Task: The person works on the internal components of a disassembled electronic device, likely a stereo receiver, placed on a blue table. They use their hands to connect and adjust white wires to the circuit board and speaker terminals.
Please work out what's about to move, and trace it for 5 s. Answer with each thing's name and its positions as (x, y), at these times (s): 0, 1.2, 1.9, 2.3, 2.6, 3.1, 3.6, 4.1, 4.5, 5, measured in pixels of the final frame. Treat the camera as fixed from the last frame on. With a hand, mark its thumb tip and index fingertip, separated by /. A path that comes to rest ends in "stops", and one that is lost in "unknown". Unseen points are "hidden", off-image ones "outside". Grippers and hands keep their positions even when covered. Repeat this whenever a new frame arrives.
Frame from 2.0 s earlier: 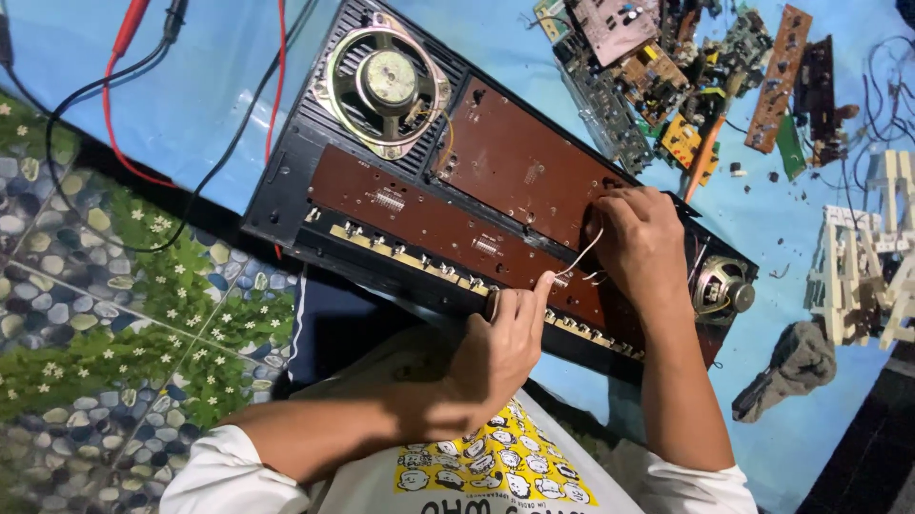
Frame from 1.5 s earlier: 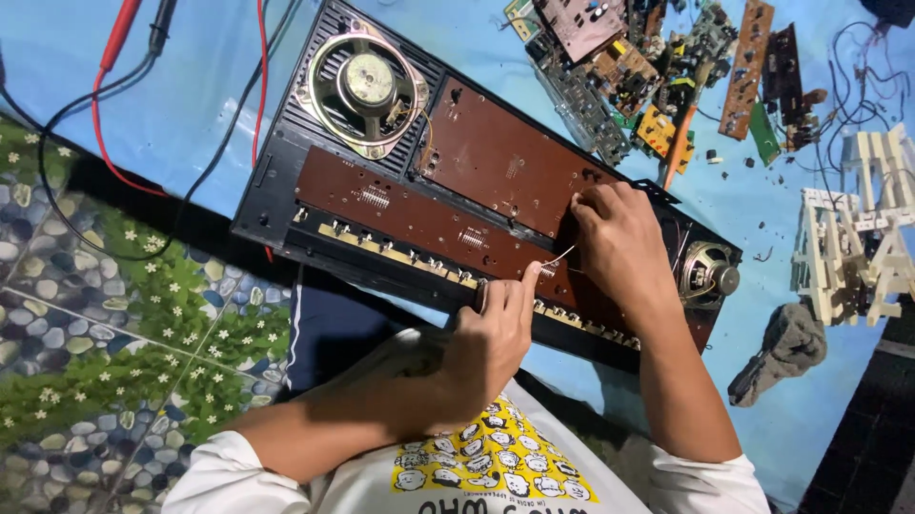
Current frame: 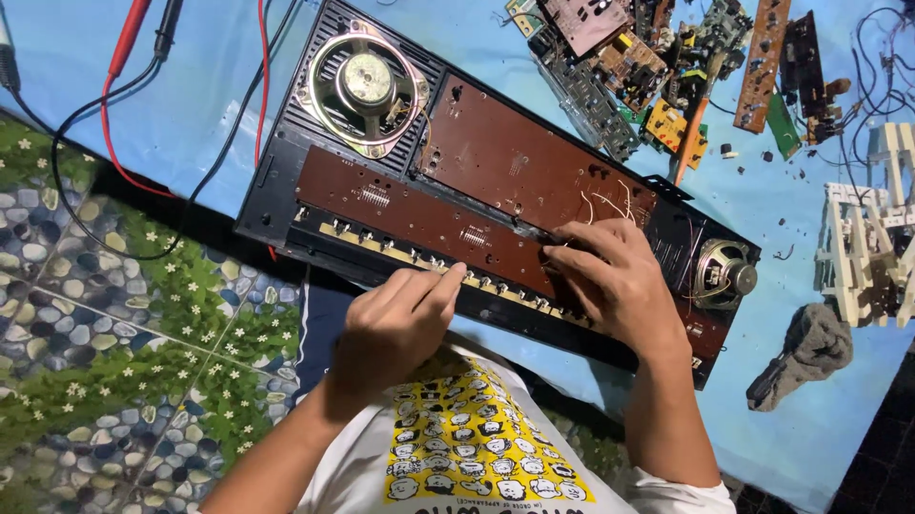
white wire: hidden (568, 238) (566, 231) (566, 227) (567, 226) (569, 225) (564, 226) (557, 226) (557, 219) (540, 234)
left hand: (450, 292)/(464, 270) (519, 295)/(545, 258) (515, 293)/(544, 256) (516, 295)/(543, 256) (518, 297)/(541, 258) (516, 294)/(540, 256) (515, 293)/(542, 257) (519, 295)/(541, 267) (470, 352)/(483, 330) (423, 357)/(449, 343)
right hand: (562, 258)/(546, 249) (608, 224)/(609, 199) (591, 196)/(589, 189) (585, 190)/(583, 181) (591, 187)/(581, 178) (590, 193)/(587, 178) (588, 189)/(587, 179) (583, 197)/(586, 187) (628, 207)/(625, 171) (466, 21)/outside

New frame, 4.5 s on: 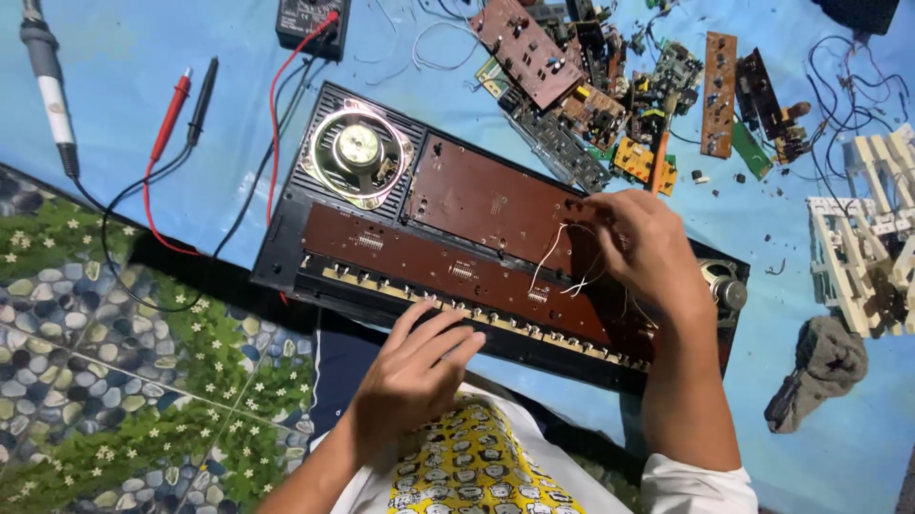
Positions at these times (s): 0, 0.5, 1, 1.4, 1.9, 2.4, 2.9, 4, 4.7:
white wire: (552, 248) (540, 266) stops
thin brownish wire: (416, 50) (416, 50) (408, 60) (451, 150) (532, 318) (545, 375) (517, 403) (518, 388) hidden
left hand: (467, 361)/(477, 340) (422, 361)/(441, 344) (391, 387)/(405, 369) (383, 381)/(387, 355) (473, 338)/(478, 316) (522, 385)/(519, 393) (483, 400)/(485, 420) (504, 418)/(496, 443) (499, 453)/(486, 455)
right hand: (601, 227)/(592, 196) (446, 93)/(447, 65) (436, 91)/(445, 92) (453, 105)/(456, 113) (556, 275)/(546, 273) (575, 347)/(582, 316) (538, 426)/(542, 422) (525, 421)/(529, 396) (523, 417)/(522, 405)

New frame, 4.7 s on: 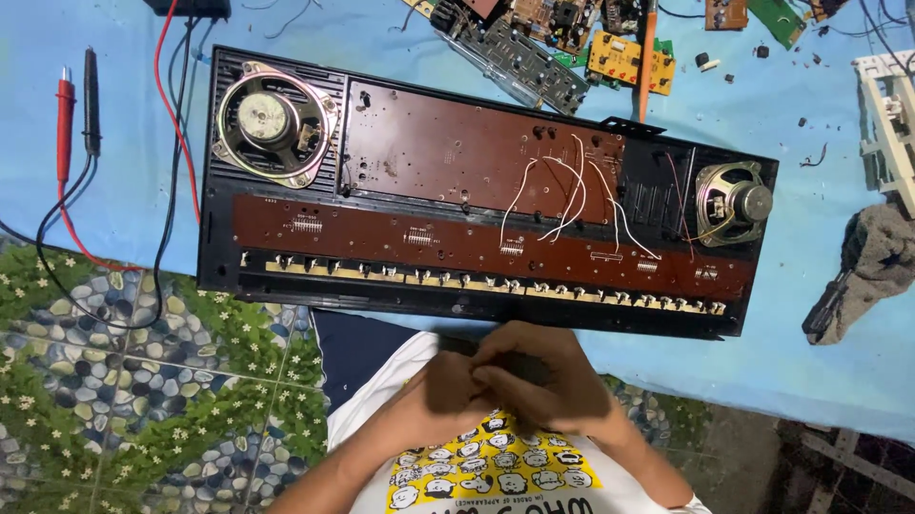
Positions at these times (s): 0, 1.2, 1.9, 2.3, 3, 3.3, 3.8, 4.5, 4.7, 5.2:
thin brownish wire: hidden (564, 308) (551, 299) (549, 302) (538, 301) (540, 302) (531, 298) (507, 299) (505, 290) (497, 259)
left hand: (487, 406)/(475, 408) (477, 342)/(472, 341) (469, 331)/(469, 326) (462, 323)/(470, 311) (446, 302)/(486, 277) (477, 303)/(489, 269) (475, 312)/(494, 269) (475, 311)/(501, 265) (477, 314)/(501, 270) (477, 312)/(502, 261)
right hand: (482, 383)/(478, 371) (527, 286)/(526, 270) (525, 264)/(525, 265) (521, 263)/(516, 268) (519, 265)/(507, 266) (522, 269)/(514, 271) (518, 265)/(512, 266) (512, 259)/(510, 258) (512, 256)/(514, 252) (508, 254)/(514, 250)

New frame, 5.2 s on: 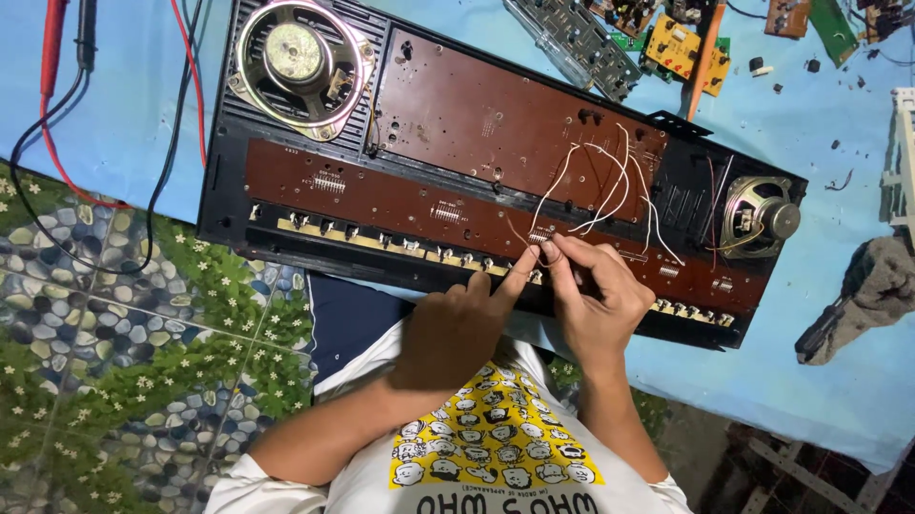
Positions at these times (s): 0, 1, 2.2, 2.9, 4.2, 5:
thin brownish wire: (529, 246) (532, 221) (587, 237) (584, 238) (569, 252) (571, 256)
left hand: (495, 297)/(532, 248) (496, 296)/(537, 251) (529, 290)/(540, 241) (531, 292)/(539, 240) (525, 288)/(530, 239) (523, 289)/(529, 240)
right hand: (545, 243)/(553, 240) (546, 249)/(549, 245) (619, 160)/(621, 160) (609, 159)/(610, 159) (584, 198)/(594, 185) (584, 205)/(593, 192)

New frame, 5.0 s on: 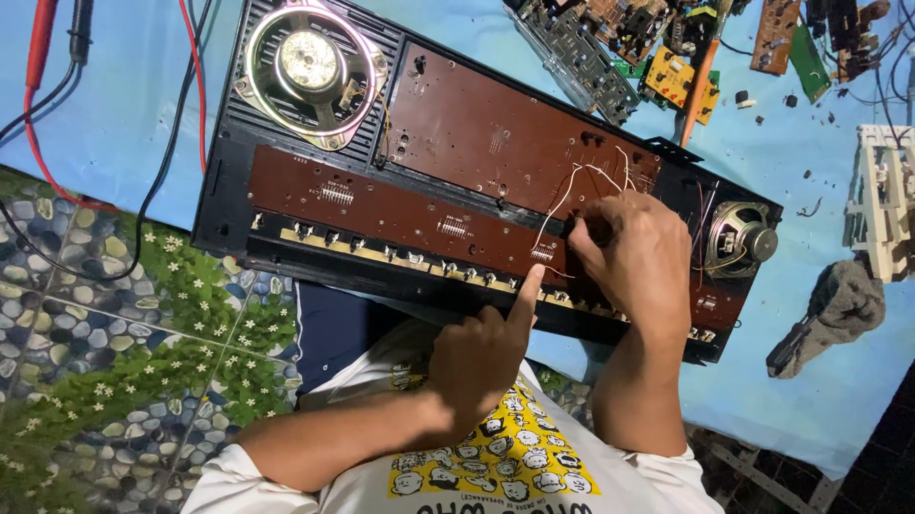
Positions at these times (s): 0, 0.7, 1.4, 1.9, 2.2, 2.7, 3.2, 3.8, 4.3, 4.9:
thin brownish wire: (570, 277) (572, 277) (576, 288) (555, 295) (551, 293) (545, 295) (541, 295) (583, 283) (566, 286) (550, 291)
left hand: (522, 308)/(531, 261) (523, 309)/(528, 260) (524, 312)/(526, 264) (546, 308)/(555, 283) (547, 294)/(556, 297) (541, 296)/(547, 308) (537, 297)/(540, 314) (461, 263)/(465, 264) (548, 298)/(571, 278) (540, 291)/(541, 283)
right hand: (584, 228)/(592, 216) (586, 231)/(588, 214) (594, 247)/(595, 234) (562, 289)/(560, 286) (559, 289)/(557, 288) (550, 291)/(551, 290) (548, 294)/(547, 296) (623, 279)/(617, 282) (574, 283)/(572, 285) (572, 281)/(568, 287)

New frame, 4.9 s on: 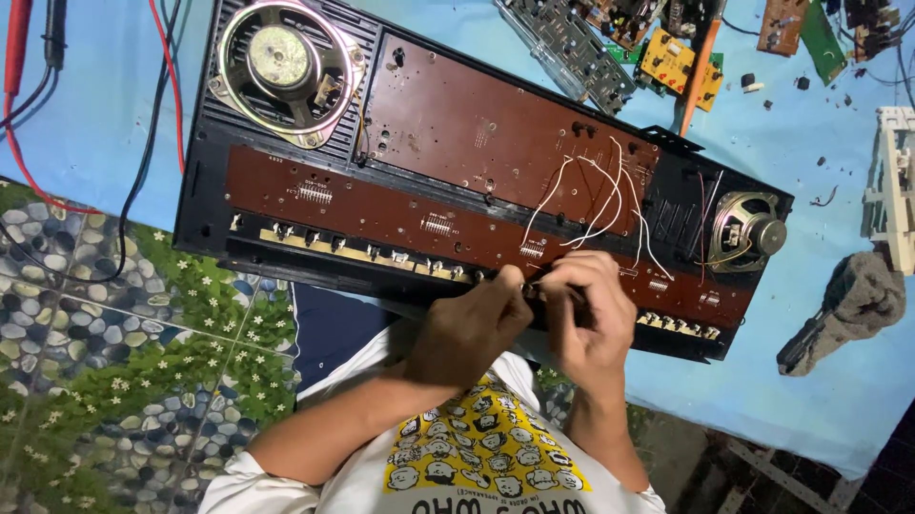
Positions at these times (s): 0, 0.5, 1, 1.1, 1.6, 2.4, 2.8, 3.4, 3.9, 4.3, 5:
thin brownish wire: (533, 283) (553, 274) (551, 268) (549, 266) (545, 264) stops
left hand: (522, 283)/(523, 275) (515, 294)/(534, 268) (509, 286)/(526, 261) stops
right hand: (556, 272)/(552, 278) (581, 210)/(582, 219) (571, 202)/(574, 211) (570, 201)/(573, 209) (567, 195)/(570, 206) (566, 194)/(568, 205) (564, 199)/(567, 207) (566, 196)/(569, 206) (565, 198)/(569, 207) (566, 198)/(567, 208) (565, 198)/(568, 200)

